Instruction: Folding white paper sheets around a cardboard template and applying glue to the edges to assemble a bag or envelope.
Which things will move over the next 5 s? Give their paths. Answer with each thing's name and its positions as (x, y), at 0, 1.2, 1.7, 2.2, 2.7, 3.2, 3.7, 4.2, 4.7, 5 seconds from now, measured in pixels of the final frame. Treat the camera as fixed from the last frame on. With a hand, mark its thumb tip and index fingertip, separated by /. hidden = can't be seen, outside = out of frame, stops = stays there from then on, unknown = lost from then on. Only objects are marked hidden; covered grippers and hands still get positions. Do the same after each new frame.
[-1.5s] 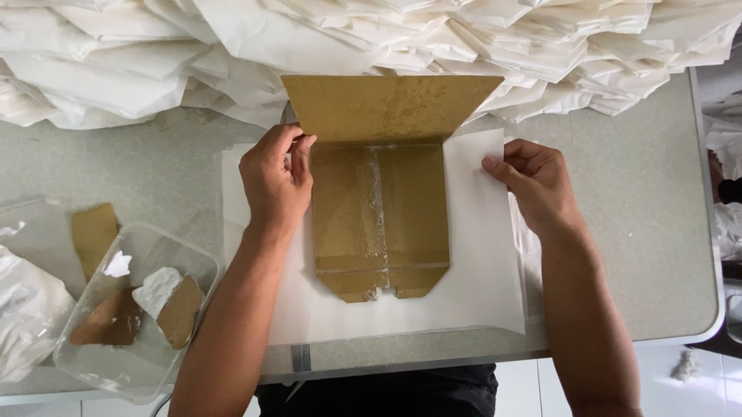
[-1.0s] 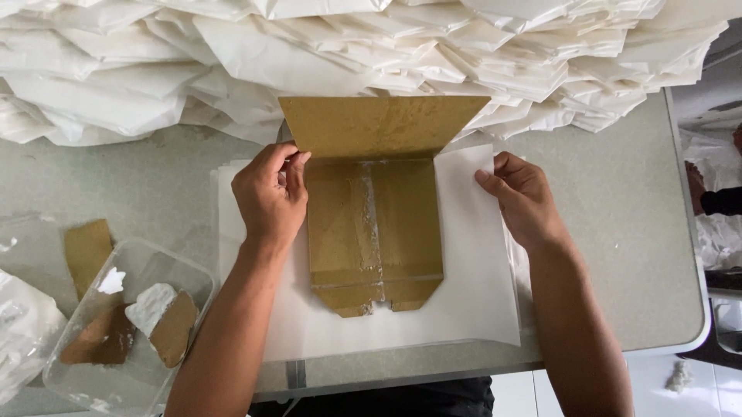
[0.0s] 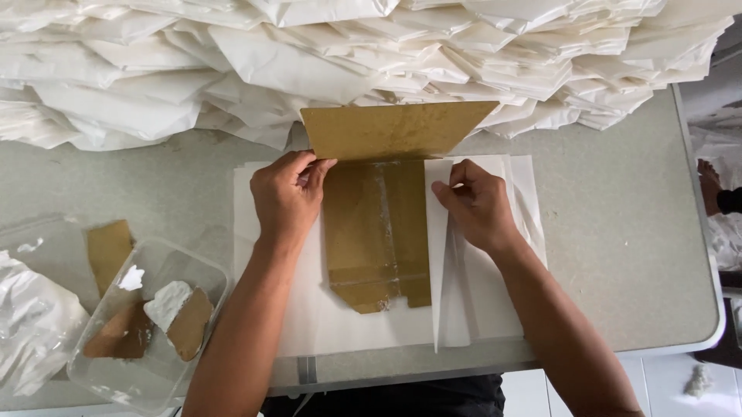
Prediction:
white paper sheet: (400, 322) (408, 259) (399, 253) (398, 256) (396, 254) (398, 260) (397, 261) (399, 269) (405, 256) (407, 268)
hinged cardboard template: (377, 183) (375, 172) (390, 150) stops
left hand: (330, 160)/(321, 165) (328, 160)/(311, 160) (308, 185)/(299, 169) (309, 206)/(293, 160) (276, 226)/(239, 175) (332, 216)/(315, 240) (399, 211)/(392, 225) (401, 210)/(393, 223) (381, 264)/(397, 233) (383, 233)/(396, 188)
right hand: (441, 189)/(453, 194) (423, 198)/(428, 173) (411, 191)/(422, 161) (411, 189)/(423, 160) (414, 187)/(424, 161) (416, 185)/(424, 161) (414, 184)/(425, 161) (416, 182)/(425, 162) (408, 186)/(424, 161) (414, 181)/(426, 162)

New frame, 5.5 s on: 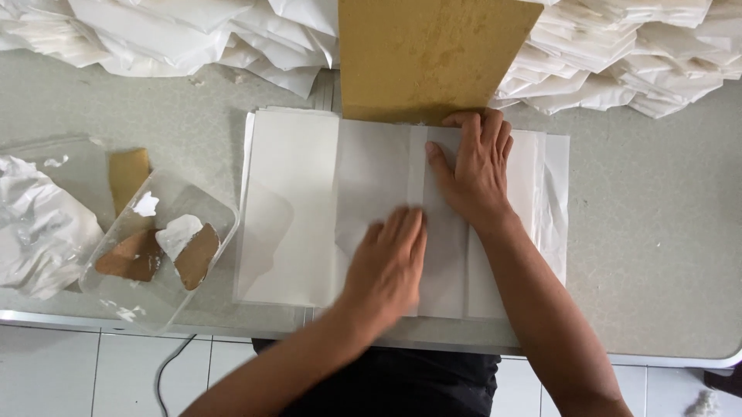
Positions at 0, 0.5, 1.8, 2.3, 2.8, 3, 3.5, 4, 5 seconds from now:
white paper sheet: (406, 203) (414, 220) (403, 220) (405, 220) (403, 222) (403, 222) (404, 234) stops
left hand: (403, 257)/(421, 220) (409, 256)/(409, 216) (338, 162)/(325, 163) (340, 131)/(325, 138) outside (491, 395)/(489, 401) (422, 187)/(436, 175) (418, 188)/(430, 172) (414, 186)/(426, 173)
right hand: (432, 149)/(450, 126) (433, 151)/(450, 127) (434, 149)/(450, 128) (434, 148)/(450, 130) (433, 152)/(449, 131) (434, 150)/(448, 131) (433, 151)/(449, 131) (472, 172)/(478, 177) (467, 222)/(474, 228)

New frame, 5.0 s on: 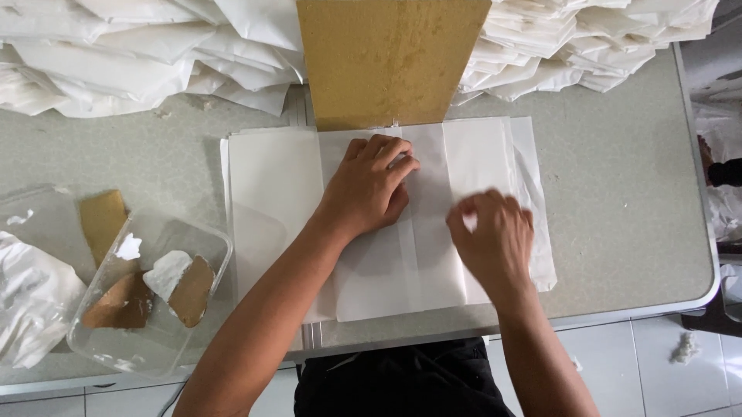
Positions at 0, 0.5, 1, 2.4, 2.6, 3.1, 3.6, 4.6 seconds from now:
left hand: (401, 185)/(410, 171) (399, 186)/(406, 170) (403, 187)/(412, 173) (403, 180)/(409, 170) (402, 181)/(409, 171) (405, 182)/(412, 168) (421, 189)/(410, 163) (352, 217)/(346, 198)
right hand: (456, 212)/(463, 217) (452, 183)/(459, 181) (452, 170)/(460, 170) (454, 224)/(463, 227) (455, 230)/(465, 233) (445, 128)/(453, 121) (439, 124)/(442, 117) (435, 131)/(441, 119)

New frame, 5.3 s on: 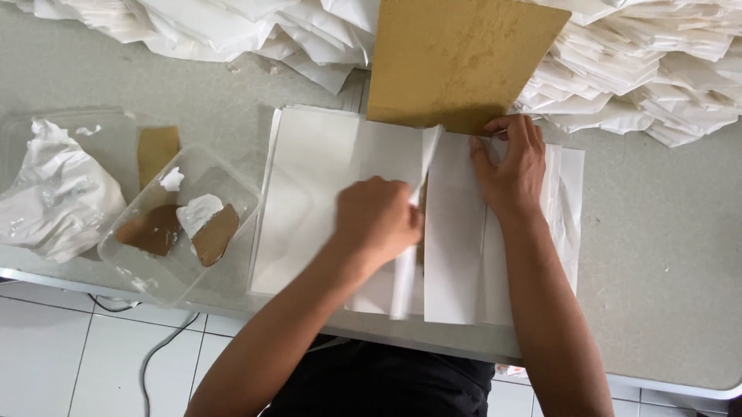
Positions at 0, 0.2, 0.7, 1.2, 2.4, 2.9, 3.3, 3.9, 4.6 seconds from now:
light brown cardboard glue spreader: (215, 235) (215, 235) (215, 235) (215, 235) (194, 202) (286, 149) (459, 146) (436, 138) (433, 138)
left hand: (410, 213)/(398, 219) (364, 201)/(353, 213) (287, 177)/(260, 159) (394, 118)/(374, 85) (385, 132)/(373, 76) (397, 120)/(368, 72) (383, 125)/(378, 102) (378, 139)/(383, 119) (377, 139)/(384, 115)
right hand: (477, 142)/(490, 132) (478, 142)/(489, 134) (477, 138)/(491, 131) (470, 147)/(493, 126) (193, 184)/(181, 175) (294, 151)/(286, 132) (461, 153)/(469, 141) (449, 147)/(429, 135) (441, 148)/(422, 137)

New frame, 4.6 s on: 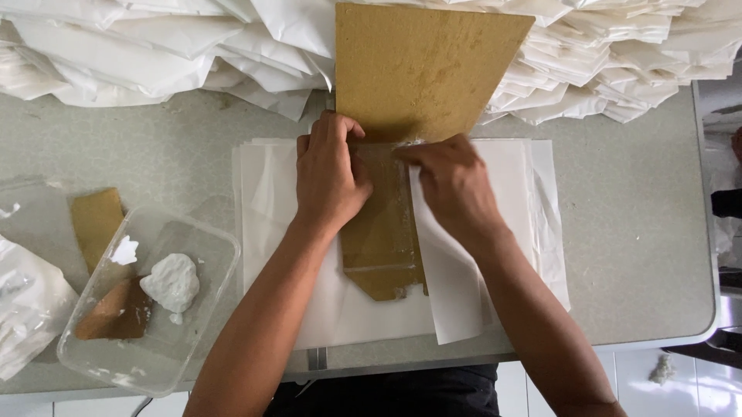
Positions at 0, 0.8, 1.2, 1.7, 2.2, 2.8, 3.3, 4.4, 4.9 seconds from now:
light brown cardboard glue spreader: (412, 154) (422, 163) (419, 191) (315, 244) (167, 310) (329, 195) (442, 181) (407, 197) (432, 185)
left hand: (353, 163)/(358, 139) (353, 165)/(357, 140) (352, 160)/(358, 140) (367, 165)/(355, 134) (351, 166)/(356, 141) (375, 151)/(360, 135) (350, 163)/(355, 137) stops
right hand: (424, 165)/(403, 157) (422, 174)/(407, 168) (412, 200)/(400, 198) (327, 250)/(309, 242) (190, 293)/(169, 321) (337, 200)/(346, 194) (445, 182)/(453, 195) (422, 202)/(415, 202) (448, 193)/(439, 200)

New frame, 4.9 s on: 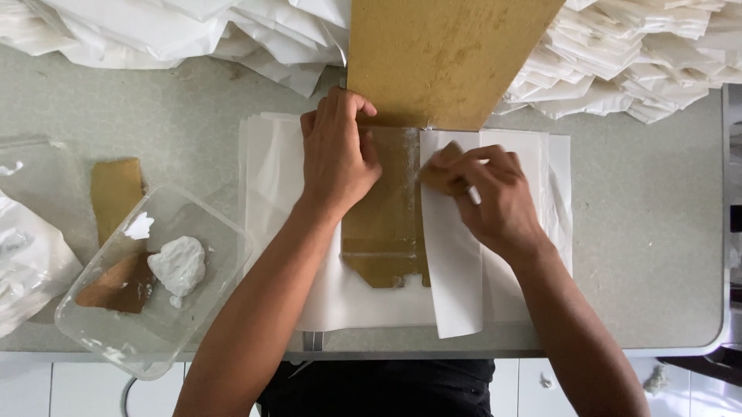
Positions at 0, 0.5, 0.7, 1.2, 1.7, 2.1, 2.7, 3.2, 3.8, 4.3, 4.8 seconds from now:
light brown cardboard glue spreader: (443, 171) (433, 217) (435, 194) (440, 205) (343, 253) (153, 288) (289, 187) (457, 204) (446, 197) (433, 219) (425, 225)
right hand: (459, 180)/(449, 187) (439, 200)/(433, 207) (435, 200)/(432, 207) (440, 209)/(435, 220) (370, 250)/(353, 254) (190, 264)/(166, 285) (306, 199)/(303, 189) (457, 209)/(472, 216) (464, 201)/(451, 193) (421, 225)/(411, 223) (425, 234)/(412, 228)

